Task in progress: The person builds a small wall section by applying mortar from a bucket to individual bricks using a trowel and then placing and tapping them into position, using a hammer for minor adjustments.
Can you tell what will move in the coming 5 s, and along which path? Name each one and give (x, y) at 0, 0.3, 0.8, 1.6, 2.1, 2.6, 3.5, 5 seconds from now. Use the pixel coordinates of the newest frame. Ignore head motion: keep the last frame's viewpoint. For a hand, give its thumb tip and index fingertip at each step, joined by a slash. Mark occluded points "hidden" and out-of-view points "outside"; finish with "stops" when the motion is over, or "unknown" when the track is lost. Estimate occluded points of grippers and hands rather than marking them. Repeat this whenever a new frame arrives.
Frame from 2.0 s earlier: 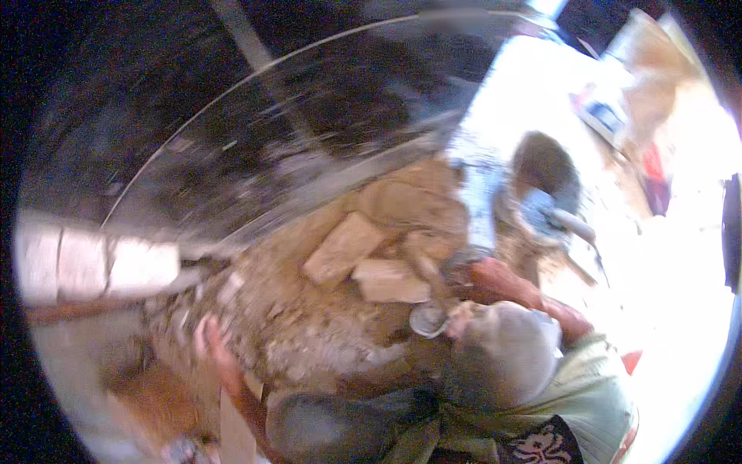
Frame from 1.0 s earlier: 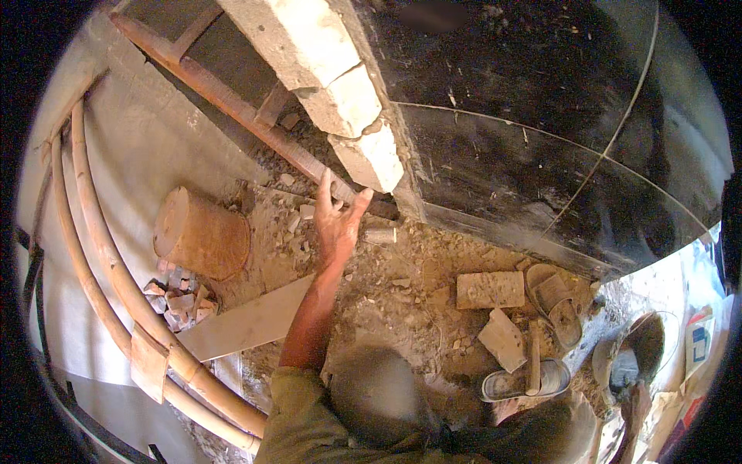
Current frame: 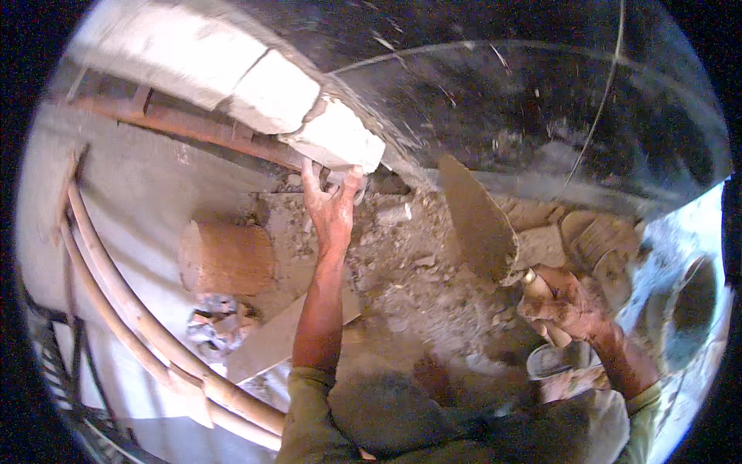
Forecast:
steel trowel with wooden handle: (485, 226) (474, 262) (495, 267) (424, 185) (424, 175) (410, 174) (359, 159) (394, 127)
left hand: (361, 173)/(315, 153) (350, 164)/(306, 152) (340, 163)/(301, 151) (349, 164)/(308, 146) (353, 165)/(314, 148) (355, 164)/(314, 151) (364, 160)/(323, 152) (368, 161)/(323, 151)
right hand: (530, 312)/(526, 290) (523, 330)/(517, 311) (540, 338)/(535, 311) (483, 254)/(478, 251) (488, 248)/(474, 240) (474, 255)/(467, 248) (461, 225)/(459, 227) (461, 188)/(468, 162)

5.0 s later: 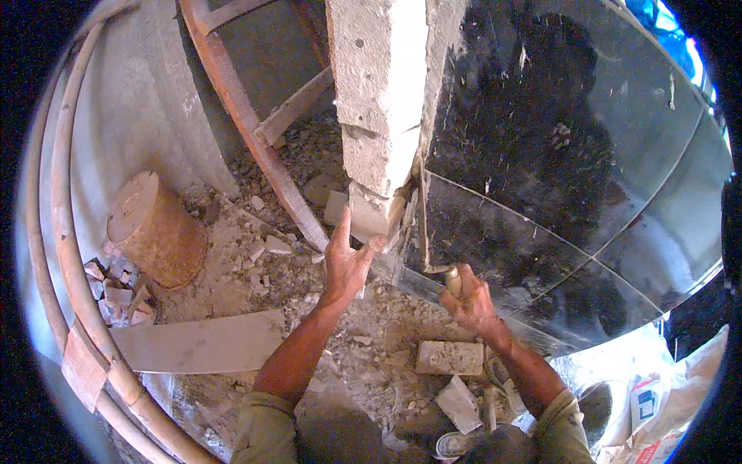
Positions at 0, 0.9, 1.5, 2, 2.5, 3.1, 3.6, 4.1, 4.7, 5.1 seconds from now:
steel trowel with wooden handle: (423, 226) (411, 237) (413, 244) (401, 227) (404, 235) (397, 237) (388, 255) (370, 266) (369, 259) (395, 304)
left hand: (386, 239)/(348, 207) (380, 237)/(345, 207) (378, 237)/(347, 209) (381, 236)/(351, 208) (383, 236)/(351, 207) (380, 237)/(353, 209) (372, 235)/(353, 213) (369, 233)/(346, 209) (366, 234)/(345, 211) (373, 237)/(350, 210)
right hand: (443, 292)/(454, 275) (417, 310)/(432, 293) (433, 313)/(444, 297) (417, 299)/(431, 283) (412, 304)/(427, 294) (406, 304)/(424, 289) (406, 319)/(418, 306) (379, 325)/(388, 316) (386, 323)/(388, 320) (409, 368)/(417, 351)

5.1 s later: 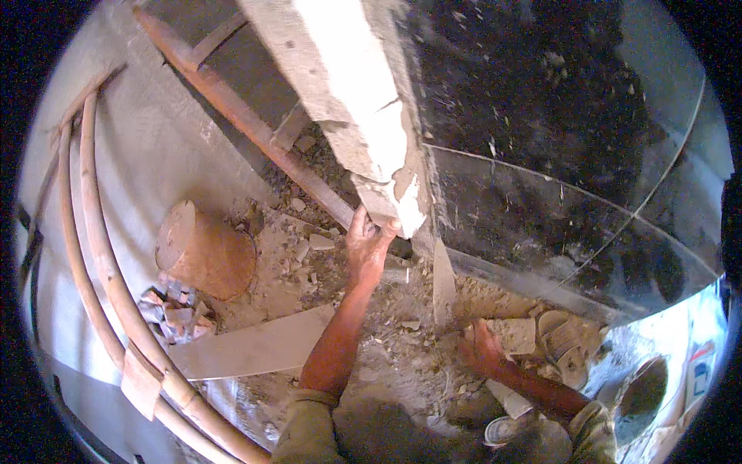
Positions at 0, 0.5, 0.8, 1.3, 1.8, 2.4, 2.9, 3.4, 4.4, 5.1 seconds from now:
steel trowel with wooden handle: (443, 284) (476, 292) (480, 294) (473, 293) (477, 298) (478, 204) (366, 2) outside (386, 51) (391, 63)
left hand: (398, 221)/(373, 197) (377, 178)/(330, 148) (363, 119)/(312, 96) (359, 122)/(311, 95) (377, 113)/(303, 84) (366, 101)/(298, 76) (384, 109)/(305, 75) (388, 112)/(307, 73) (365, 114)/(311, 76) (361, 115)/(302, 75)
right hand: (462, 350)/(468, 331) (491, 349)/(505, 327) (490, 355)/(501, 337) (482, 355)/(493, 340) (485, 359)/(495, 344) (507, 306)/(523, 286) (441, 123)/(469, 103) (436, 109)/(468, 78) (449, 183)/(476, 156) (445, 190)/(464, 162)

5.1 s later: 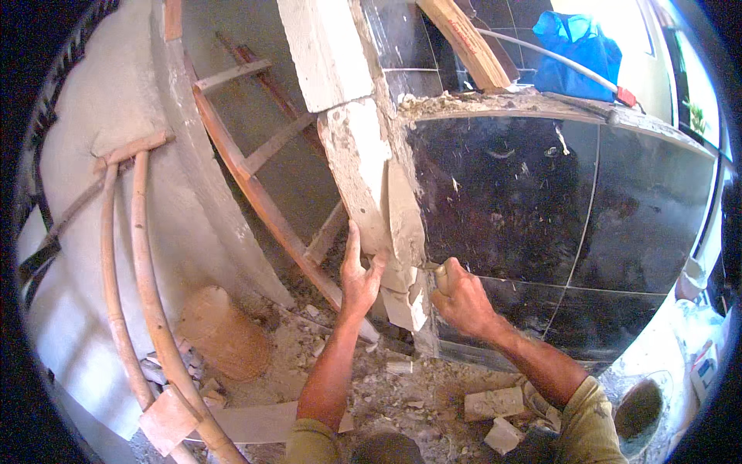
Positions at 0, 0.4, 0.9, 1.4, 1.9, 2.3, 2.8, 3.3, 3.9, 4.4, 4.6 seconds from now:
steel trowel with wooden handle: (406, 220) (444, 297) (483, 345) (519, 366) (546, 382) (606, 393) (649, 414) (632, 427) (627, 429) (642, 415) (629, 413)
left hand: (390, 253)/(353, 222) (371, 251)/(346, 225) (360, 240)/(331, 222) (369, 271)/(336, 254) (421, 321)/(403, 290) (466, 384)/(478, 363) (467, 397)/(481, 379) (465, 396)/(478, 380) (467, 399)/(475, 381) (467, 402)/(478, 385) (468, 408)/(478, 391)
right hand: (437, 296)/(448, 279) (465, 356)/(475, 339) (488, 396)/(493, 379) (515, 413)/(521, 391) (540, 430)/(543, 422) (591, 454)/(603, 447) (653, 441)/(653, 442) (636, 445)/(638, 445) (641, 455)/(646, 450) (641, 441)/(644, 437) (636, 443)/(638, 439)

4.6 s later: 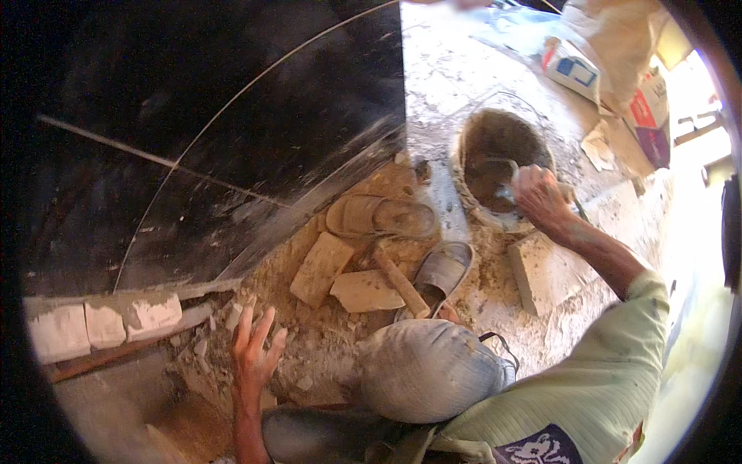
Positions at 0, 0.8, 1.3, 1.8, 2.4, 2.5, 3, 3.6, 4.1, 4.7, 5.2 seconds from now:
steel trowel with wooden handle: (493, 172) (521, 169) (521, 190) (539, 187) (531, 182) (533, 181) (531, 191) (526, 208) stops
broken wedge-shaped white brick: (366, 291) (366, 291) (366, 291) (366, 291) (366, 291) (366, 291) (366, 291) (355, 296) (318, 315) (298, 322) (296, 323)
small white brick fragment: (235, 314) (235, 314) (235, 314) (235, 314) (251, 329) (262, 335) (301, 360) (299, 369) stops
left hand: (285, 331)/(273, 307) (319, 349)/(311, 315) (319, 347)/(311, 313) (250, 318)/(229, 308) (266, 333)/(250, 327) (275, 341)/(260, 337) (309, 370)/(294, 356) (329, 351)/(321, 331) (327, 335)/(316, 298) (284, 324)/(306, 301) (294, 329)/(308, 303)
right hand: (537, 193)/(536, 187) (566, 180)/(556, 164) (556, 187)/(552, 179) (561, 182)/(556, 171) (553, 190)/(549, 180) (555, 192)/(551, 181) (503, 179)/(492, 158) (385, 295)/(352, 273) (344, 319)/(326, 268) (340, 296)/(333, 281) (321, 334)/(316, 296)

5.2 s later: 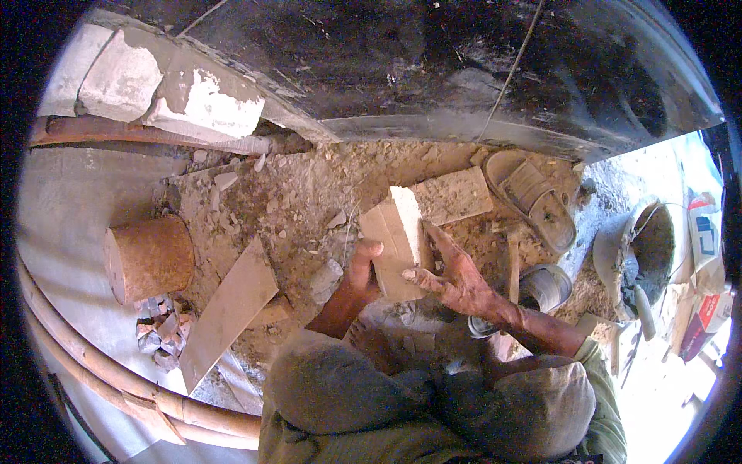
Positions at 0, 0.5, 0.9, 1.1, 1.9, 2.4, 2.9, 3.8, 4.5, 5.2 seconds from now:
steel trowel with wooden handle: (636, 296) (636, 296) (636, 296) (636, 296) (636, 296) (632, 284) (639, 291) (631, 301) (453, 195) (429, 177)
broken wedge-shaped white brick: (395, 244) (423, 234) (430, 251) (415, 253) (368, 212) (382, 200) (385, 199) (378, 197) (388, 209) (388, 219)
left hand: (377, 244)/(404, 223) (353, 230)/(380, 207) (385, 265)/(413, 232) (387, 254)/(406, 236) (358, 222)/(343, 190) (395, 223)/(368, 184) (401, 226)/(375, 184) (388, 222)/(366, 186) (410, 229)/(379, 199) (412, 239)/(375, 211)
right hand: (412, 274)/(427, 225) (447, 236)/(425, 228) (468, 227)/(421, 245) (447, 244)/(409, 260) (541, 284)/(550, 264) (641, 309)/(647, 304) (655, 313)/(661, 299) (624, 342)/(635, 329) (476, 281)/(486, 258) (455, 262)/(469, 241)

